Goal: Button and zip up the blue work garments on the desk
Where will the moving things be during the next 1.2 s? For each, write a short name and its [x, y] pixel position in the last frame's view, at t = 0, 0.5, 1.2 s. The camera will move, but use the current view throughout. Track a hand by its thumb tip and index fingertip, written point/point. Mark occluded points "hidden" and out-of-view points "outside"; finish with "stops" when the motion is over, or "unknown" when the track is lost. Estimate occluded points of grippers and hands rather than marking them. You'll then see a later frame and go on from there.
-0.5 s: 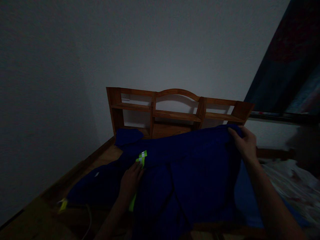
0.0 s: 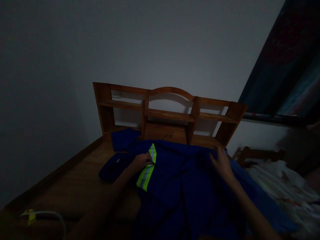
dark blue work jacket with reflective stripes: [182, 185] [181, 173] [183, 175]
left hand: [152, 164]/[153, 164] [150, 158]/[152, 158] [155, 161]/[156, 160]
right hand: [212, 154]/[214, 148] [159, 166]/[159, 162] [163, 160]/[162, 162]

